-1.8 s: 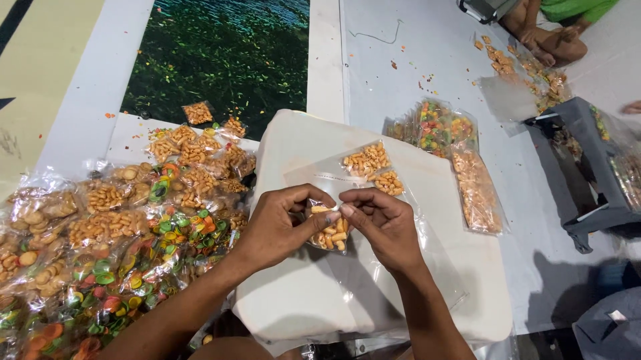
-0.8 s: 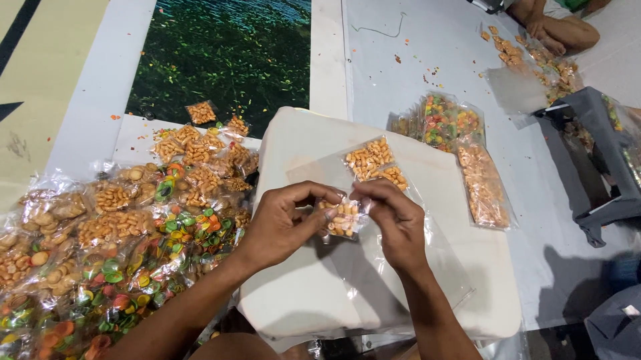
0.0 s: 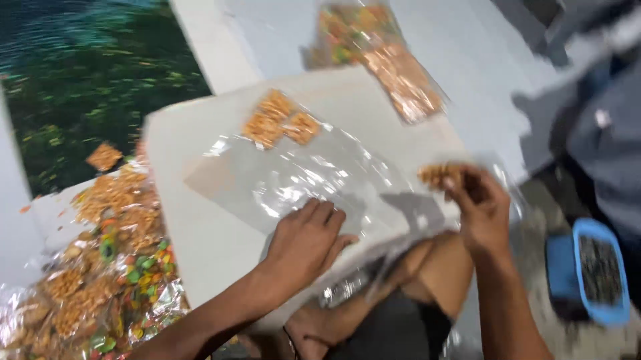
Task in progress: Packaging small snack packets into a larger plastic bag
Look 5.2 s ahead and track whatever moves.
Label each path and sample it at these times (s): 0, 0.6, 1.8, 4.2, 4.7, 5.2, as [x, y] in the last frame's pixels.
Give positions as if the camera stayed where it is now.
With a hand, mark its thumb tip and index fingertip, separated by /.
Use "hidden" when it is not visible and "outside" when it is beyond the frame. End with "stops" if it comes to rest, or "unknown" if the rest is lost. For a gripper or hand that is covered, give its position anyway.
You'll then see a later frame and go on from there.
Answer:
small packet of orange puffed snacks: [440, 176] [444, 204] [314, 160] [288, 149] stops
small packet of orange puffed snacks: hidden hidden hidden [102, 191] [75, 195] [149, 181]
large clear plastic bag: [295, 185] [313, 187] [322, 191] [323, 174] stops
left hand: [354, 240]/[336, 224] [372, 230]/[359, 225] [390, 222]/[377, 226] [110, 193]/[84, 184] [74, 190]/[66, 190] [132, 175]/[135, 167]
right hand: [444, 183]/[450, 168] [448, 215]/[454, 202] [332, 205]/[315, 169] unknown

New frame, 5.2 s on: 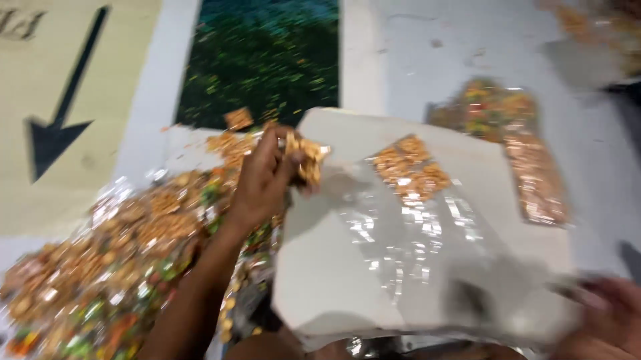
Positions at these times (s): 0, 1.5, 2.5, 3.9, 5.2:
small packet of orange puffed snacks: [306, 160] [524, 341] [446, 266] [356, 170] [367, 193]
large clear plastic bag: [416, 240] [397, 235] [412, 238] [408, 244] [431, 243]
left hand: [301, 149]/[301, 144] [449, 315]/[438, 308] [490, 320]/[489, 315] [363, 251]/[355, 194] [231, 169]/[240, 147]
right hand: [588, 318]/[609, 279] [539, 338]/[553, 351] [465, 317]/[449, 295] [363, 230]/[356, 194] unknown

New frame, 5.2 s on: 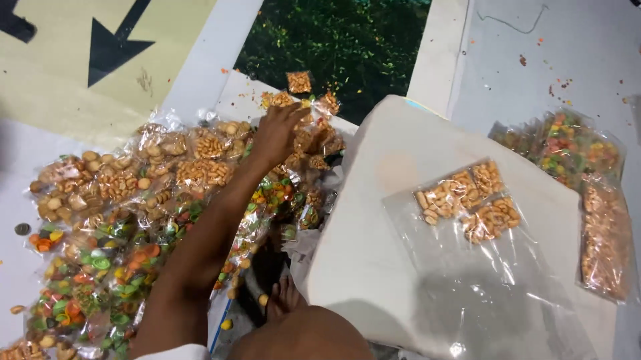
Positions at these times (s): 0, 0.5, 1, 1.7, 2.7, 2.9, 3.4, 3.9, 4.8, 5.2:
small packet of orange puffed snacks: [303, 120] [303, 114] [331, 134] [417, 209] [457, 190] [449, 196] [447, 235] outside outside [483, 279]
large clear plastic bag: [486, 275] [486, 275] [486, 275] [486, 275] [486, 275] [486, 275] [486, 275] [474, 256] [472, 266] [481, 273]
left hand: [292, 133]/[308, 113] [304, 104]/[304, 103] [336, 88]/[340, 84] [434, 193]/[433, 174] [448, 220]/[447, 209] [447, 221]/[442, 193] [449, 233]/[453, 226] outside/[518, 346] outside outside

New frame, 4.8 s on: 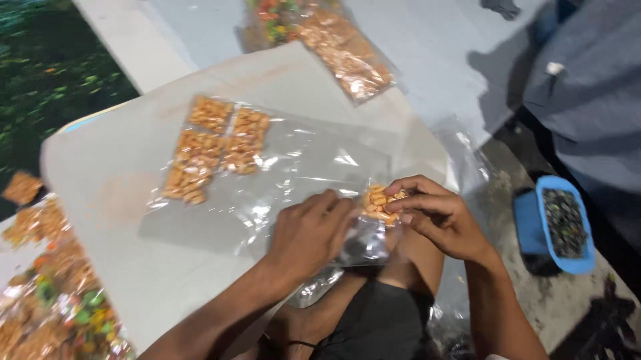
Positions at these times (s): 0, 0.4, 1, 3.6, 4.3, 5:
small packet of orange puffed snacks: [382, 203] [274, 199] hidden [238, 198] stops
small packet of orange puffed snacks: hidden hidden hidden [15, 234] [152, 258] [322, 190]
large clear plastic bag: [270, 190] [272, 194] [281, 202] [257, 218] stops
left hand: [351, 216]/[348, 214] [356, 225]/[352, 221] [289, 232]/[272, 204] [41, 250]/[7, 223] [103, 257]/[130, 205] [263, 252]/[237, 204]
right hand: [401, 218]/[386, 210] [334, 240]/[318, 212] [260, 247]/[225, 217] [327, 199]/[322, 172] [182, 230]/[144, 229] [337, 193]/[343, 162]

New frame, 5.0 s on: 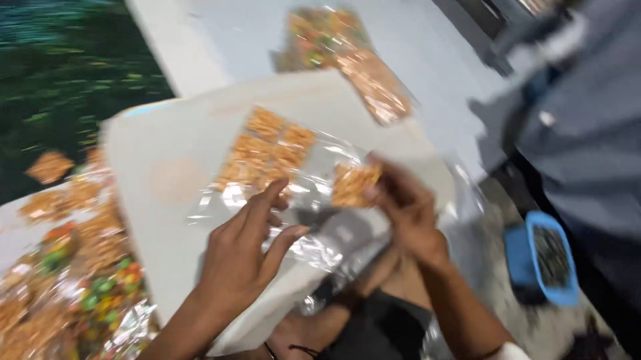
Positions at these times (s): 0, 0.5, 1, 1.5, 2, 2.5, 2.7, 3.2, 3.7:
small packet of orange puffed snacks: [356, 185] [438, 222] [391, 237] [339, 219] [281, 199] [216, 211] [206, 220] [201, 220] [201, 220]
large clear plastic bag: [290, 195] [313, 199] [316, 200] [301, 207] [312, 204] [308, 198] [304, 201] [302, 206] [309, 214]
left hand: [304, 232]/[287, 184] [380, 258]/[360, 237] [401, 267]/[366, 244] [374, 250]/[378, 231] [383, 256]/[384, 245] [385, 257]/[388, 251] [386, 264]/[392, 253] [287, 245]/[310, 237] [241, 235]/[239, 194]
right hand: [368, 190]/[374, 163] [448, 221]/[448, 215] [408, 237]/[405, 228] [373, 241]/[366, 223] [300, 195]/[294, 183] [237, 225]/[216, 196] [224, 231]/[201, 206] [259, 221]/[230, 204] [274, 239]/[254, 213]

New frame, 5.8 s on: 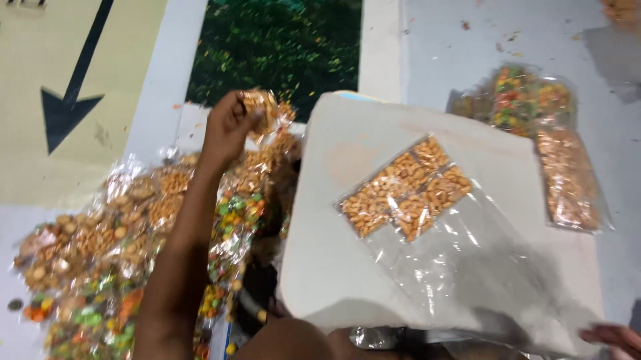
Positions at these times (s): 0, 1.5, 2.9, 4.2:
small packet of orange puffed snacks: [260, 112] [503, 319] [442, 236] [393, 235]
large clear plastic bag: [456, 250] [403, 238] [418, 249] [398, 256]
left hand: [262, 111]/[257, 95] [417, 322]/[425, 307] [434, 301]/[436, 310] [381, 276]/[396, 233]
right hand: [598, 343]/[582, 319] [517, 336]/[514, 308] [457, 247]/[459, 237] [414, 261]/[410, 226]

